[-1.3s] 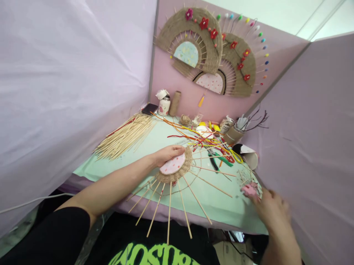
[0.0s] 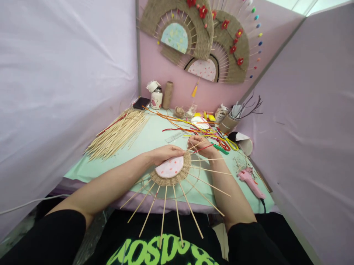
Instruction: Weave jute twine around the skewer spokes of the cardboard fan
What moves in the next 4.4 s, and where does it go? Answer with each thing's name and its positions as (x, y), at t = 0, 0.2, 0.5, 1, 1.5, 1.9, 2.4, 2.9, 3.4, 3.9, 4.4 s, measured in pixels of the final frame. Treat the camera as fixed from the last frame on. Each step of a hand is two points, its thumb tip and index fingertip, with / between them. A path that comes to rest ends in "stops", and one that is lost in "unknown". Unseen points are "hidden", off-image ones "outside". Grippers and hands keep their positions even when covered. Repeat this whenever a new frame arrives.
cardboard fan with skewer spokes: (171, 170) (172, 173) (172, 173) (172, 174) (169, 170) (167, 164) stops
jute twine strand: (199, 166) (199, 168) (200, 169) (201, 169) (197, 165) (193, 162) stops
left hand: (187, 154)/(184, 158) (188, 158)/(187, 160) (190, 160)/(194, 153) (190, 161)/(196, 151) (187, 156)/(192, 147) (184, 148)/(187, 137) (184, 148)/(187, 138) (184, 148)/(187, 139) (183, 148)/(187, 137) stops
right hand: (190, 141)/(190, 143) (192, 142)/(191, 143) (194, 142)/(192, 143) (210, 130)/(200, 135) (216, 131)/(209, 132) (204, 137)/(201, 139) (192, 152)/(193, 153) (195, 142)/(195, 137) (195, 143)/(191, 138) (194, 144)/(188, 139) (195, 144)/(191, 141)

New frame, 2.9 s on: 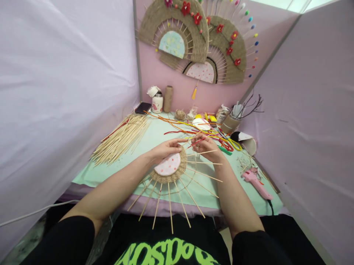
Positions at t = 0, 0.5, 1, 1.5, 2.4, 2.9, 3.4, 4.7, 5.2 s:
left hand: (185, 150)/(189, 141) (184, 150)/(188, 139) (184, 150)/(188, 139) (183, 149)/(187, 138) (183, 147)/(184, 145) (186, 142)/(182, 143) (186, 143)/(181, 143) (186, 143)/(182, 140) (184, 142)/(184, 138)
right hand: (196, 143)/(196, 139) (197, 144)/(192, 140) (195, 146)/(189, 141) (196, 146)/(192, 143) (192, 147)/(188, 146) stops

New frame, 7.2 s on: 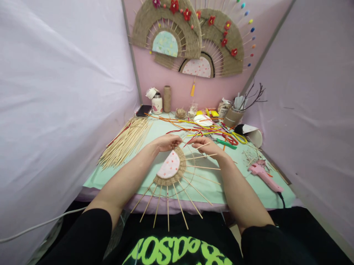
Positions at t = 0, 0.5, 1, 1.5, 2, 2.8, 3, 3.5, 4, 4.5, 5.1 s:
cardboard fan with skewer spokes: (171, 166) (172, 166) (172, 167) (172, 167) (171, 167) (170, 168) (170, 168) (170, 167) (179, 170) (175, 164) (175, 152)
jute twine strand: (195, 163) (195, 164) (195, 164) (195, 164) (195, 164) (193, 161) (193, 160) (192, 160) (200, 159) (195, 156) (196, 147)
left hand: (183, 141)/(180, 142) (183, 142)/(180, 142) (183, 142)/(178, 142) (184, 142)/(179, 142) (184, 142)/(178, 142) (181, 143)/(178, 143) (180, 143)/(178, 144) (179, 141)/(180, 142) (185, 151)/(182, 152) (181, 150)/(182, 148) (173, 138)/(174, 135)
right hand: (192, 145)/(187, 144) (192, 145)/(188, 144) (192, 146)/(188, 144) (192, 145)/(188, 144) (192, 146)/(188, 144) (201, 144)/(199, 144) (203, 140)/(201, 141) (204, 136)/(201, 139) (202, 137)/(200, 140) (205, 133)/(205, 135) (208, 128)/(205, 134)

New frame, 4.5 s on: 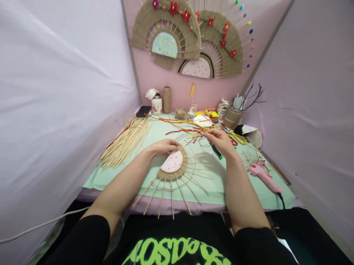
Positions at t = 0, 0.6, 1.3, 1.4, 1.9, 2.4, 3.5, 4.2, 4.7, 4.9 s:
cardboard fan with skewer spokes: (174, 164) (174, 153) (156, 138) (153, 138) (147, 137) (154, 134) (171, 140) (155, 128) (165, 140) (165, 141)
jute twine strand: (195, 157) (195, 147) (179, 120) (179, 110) (193, 82) (192, 137) (193, 143) (204, 138) (208, 144) (208, 145)
left hand: (181, 151)/(182, 148) (173, 139)/(174, 136) (149, 120)/(151, 116) (147, 120)/(149, 114) (141, 118)/(143, 116) (151, 122)/(152, 118) (163, 127)/(162, 124) (145, 122)/(142, 121) (158, 131)/(157, 130) (159, 133)/(158, 132)
right hand: (205, 134)/(205, 136) (208, 129)/(204, 135) (199, 122)/(199, 126) (200, 110)/(200, 114) outside (233, 128)/(227, 120) (208, 123)/(207, 127) (270, 129)/(268, 130) (245, 115)/(244, 118) (241, 115)/(241, 118)

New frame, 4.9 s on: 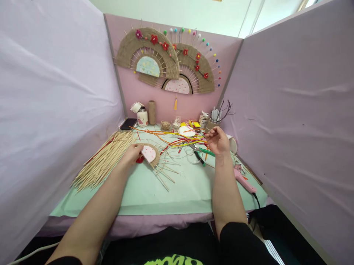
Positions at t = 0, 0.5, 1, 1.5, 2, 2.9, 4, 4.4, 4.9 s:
jute twine strand: (191, 155) (194, 160) (188, 154) (187, 174) (183, 172) (181, 173) (181, 174) (180, 159) (180, 159)
left hand: (144, 146)/(143, 145) (202, 155)/(203, 148) (183, 156)/(186, 151) (193, 161)/(194, 154) (184, 163)/(186, 165) (183, 164)/(186, 168) (183, 166)/(181, 173) (223, 202)/(213, 209) (195, 172)/(193, 179)
right hand: (215, 126)/(216, 130) (209, 126)/(209, 132) (264, 136)/(264, 138) (197, 157)/(195, 160) (186, 163)/(185, 167) (185, 166)/(186, 173) (189, 165)/(183, 170) (242, 135)/(243, 134) (204, 138)/(202, 139)

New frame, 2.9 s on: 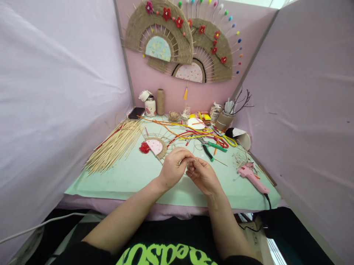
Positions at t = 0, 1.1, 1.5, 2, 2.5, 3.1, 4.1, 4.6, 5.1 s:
cardboard fan with skewer spokes: (156, 146) (156, 146) (156, 146) (156, 146) (156, 147) (154, 139) (137, 133) (136, 135) (170, 159)
jute twine strand: (189, 166) (188, 167) (188, 151) (188, 151) (188, 151) (188, 151) (161, 138) (185, 137) (194, 162)
left hand: (192, 157)/(194, 161) (191, 159)/(189, 166) (232, 200)/(220, 205) (203, 166)/(201, 172) (150, 140)/(146, 136) (149, 131)/(150, 124) (128, 124)/(129, 118) (133, 126)/(136, 121) (170, 144)/(176, 135)
right hand: (193, 159)/(193, 166) (198, 158)/(190, 162) (268, 129)/(268, 128) (217, 131)/(215, 131) (153, 156)/(157, 140) (154, 150)/(157, 133) (181, 139)/(165, 149) (211, 128)/(209, 132) (179, 135)/(175, 132)

